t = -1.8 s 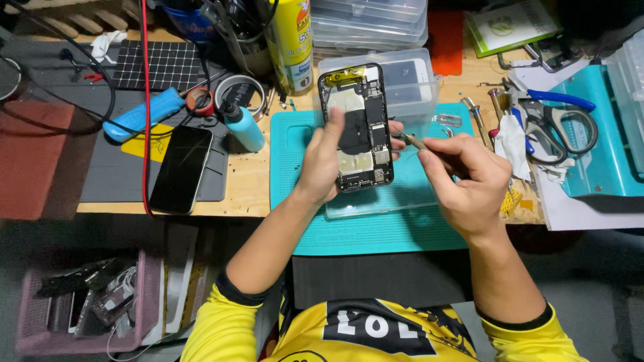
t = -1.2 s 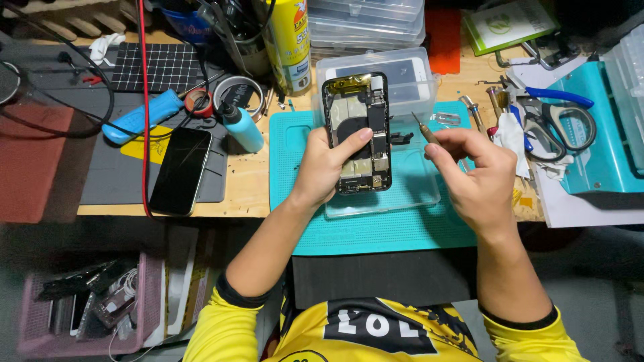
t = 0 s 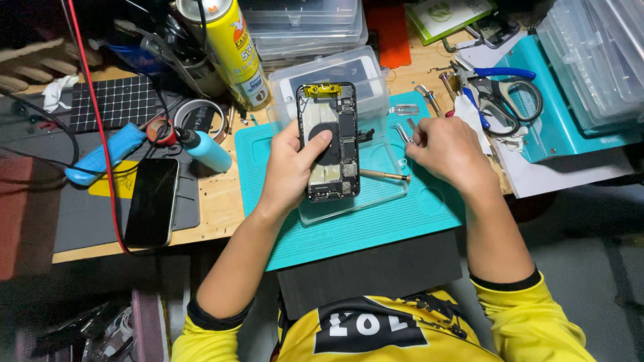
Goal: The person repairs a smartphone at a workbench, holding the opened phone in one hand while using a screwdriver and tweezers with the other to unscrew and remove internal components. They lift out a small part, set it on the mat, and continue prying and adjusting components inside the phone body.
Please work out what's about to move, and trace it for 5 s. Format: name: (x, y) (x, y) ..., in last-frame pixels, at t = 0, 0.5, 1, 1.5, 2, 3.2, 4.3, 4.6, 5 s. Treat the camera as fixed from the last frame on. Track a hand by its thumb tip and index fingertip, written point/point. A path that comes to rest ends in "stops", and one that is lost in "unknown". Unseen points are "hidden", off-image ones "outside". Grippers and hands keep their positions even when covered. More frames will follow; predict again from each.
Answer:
metal tweezers: (406, 139) (394, 127) (372, 126) (372, 128) (371, 128) (372, 127) (370, 126) (374, 123) (374, 121)
right hand: (412, 146)/(424, 145) (395, 135)/(394, 117) (379, 134)/(376, 118) (377, 135)/(373, 119) (377, 135)/(373, 120) (374, 135)/(372, 120) (370, 132)/(370, 115) (378, 129)/(378, 114) (380, 128)/(379, 110)

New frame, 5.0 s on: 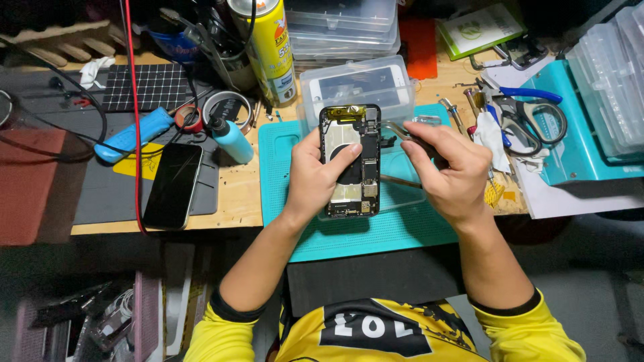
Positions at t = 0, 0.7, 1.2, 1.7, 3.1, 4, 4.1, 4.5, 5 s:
metal tweezers: (406, 136) (405, 142) (403, 141) (403, 141) (403, 140) (389, 139) (394, 139) (389, 140) (408, 137)
right hand: (407, 143)/(410, 125) (408, 146)/(407, 131) (406, 146)/(403, 131) (406, 146)/(403, 132) (406, 146)/(402, 134) (396, 146)/(397, 135) (400, 143)/(401, 134) (397, 145)/(398, 136) (415, 143)/(418, 133)

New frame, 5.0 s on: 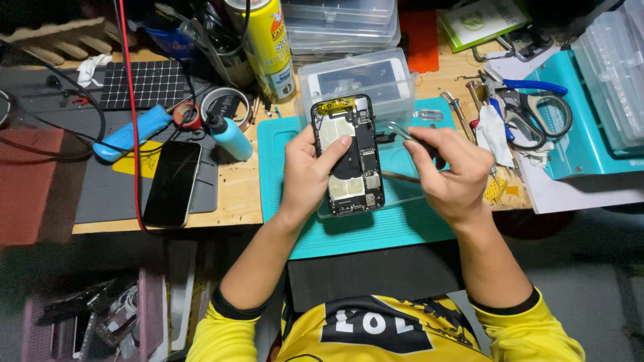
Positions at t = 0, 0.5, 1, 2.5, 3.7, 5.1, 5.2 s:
opened smartphone body: (348, 155) (327, 125) (330, 129) (329, 130) (336, 135) (332, 135) (329, 132)
metal tweezers: (406, 136) (399, 143) (380, 147) (386, 145) (385, 139) (382, 136) (386, 133)
left hand: (347, 140)/(350, 127) (334, 130)/(339, 120) (348, 144)/(349, 141) (344, 143)/(347, 139) (350, 143)/(360, 137) (345, 144)/(353, 133) (342, 142)/(350, 132)
right hand: (413, 141)/(416, 131) (401, 150)/(402, 133) (391, 156)/(388, 139) (388, 152)/(390, 137) (386, 147)/(387, 132) (382, 146)/(384, 131) (389, 141)/(389, 122)

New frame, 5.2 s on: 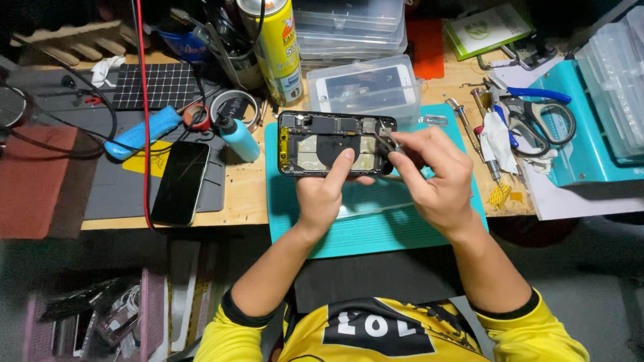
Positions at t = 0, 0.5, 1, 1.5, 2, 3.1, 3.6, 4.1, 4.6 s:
opened smartphone body: (336, 144) (338, 143) (337, 146) (336, 147) (336, 147) (337, 144) (322, 137) (323, 141) (326, 143)
metal tweezers: (392, 147) (403, 151) (392, 147) (387, 148) (386, 148) (378, 149) (396, 144) (404, 148) (406, 152)
left hand: (348, 153)/(356, 144) (347, 154)/(352, 144) (350, 155)/(359, 146) (349, 155)/(361, 147) (350, 154)/(361, 148) (350, 155)/(351, 147) (329, 142)/(328, 132) (340, 147)/(329, 118) (346, 151)/(340, 126)
right hand: (395, 154)/(395, 136) (402, 154)/(401, 133) (398, 154)/(395, 141) (395, 154)/(394, 145) (392, 155)/(391, 147) (379, 153)/(388, 148) (400, 145)/(400, 141) (393, 162)/(403, 142) (397, 156)/(400, 134)

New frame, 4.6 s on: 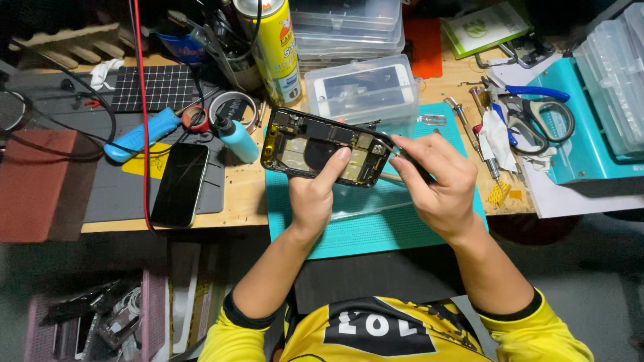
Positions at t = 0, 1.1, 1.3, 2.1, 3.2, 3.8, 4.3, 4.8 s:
opened smartphone body: (326, 146) (326, 148) (321, 146) (337, 143) (320, 155) (324, 159) (328, 165) (328, 162)
metal tweezers: (404, 154) (380, 157) (419, 139) (417, 181) stops
screwdriver with blue band: (468, 129) (468, 129) (468, 129) (468, 125) (389, 167) (385, 165) stops
left hand: (345, 154)/(340, 129) (343, 153)/(338, 134) (337, 152)/(331, 133) (355, 163)/(361, 147) (343, 160)/(341, 154) stops
right hand: (396, 159)/(399, 137) (389, 167)/(384, 148) (417, 144)/(422, 134) (464, 131)/(472, 124) (392, 162)/(404, 150) (391, 162)/(399, 154) (384, 155)/(383, 148) (382, 158)/(387, 148)

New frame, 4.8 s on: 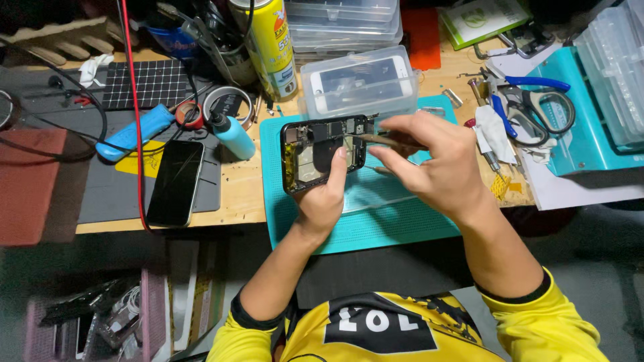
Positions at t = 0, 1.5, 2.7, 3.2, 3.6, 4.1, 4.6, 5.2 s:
screwdriver with blue band: (386, 141) (404, 140) (392, 133) (392, 136) (393, 133) (408, 136) (428, 131) (463, 120)
left hand: (343, 153)/(339, 145) (351, 156)/(349, 146) (361, 165)/(362, 156) (359, 166)/(362, 155) (359, 166)/(360, 155) (354, 163)/(352, 150) (348, 161)/(347, 150) (345, 165)/(345, 151)
right hand: (381, 145)/(385, 134) (379, 142)/(413, 107) (379, 141)/(404, 95) (376, 140)/(406, 93) (372, 140)/(404, 90) (389, 148)/(454, 83) (405, 135)/(416, 119) (452, 118)/(461, 109)

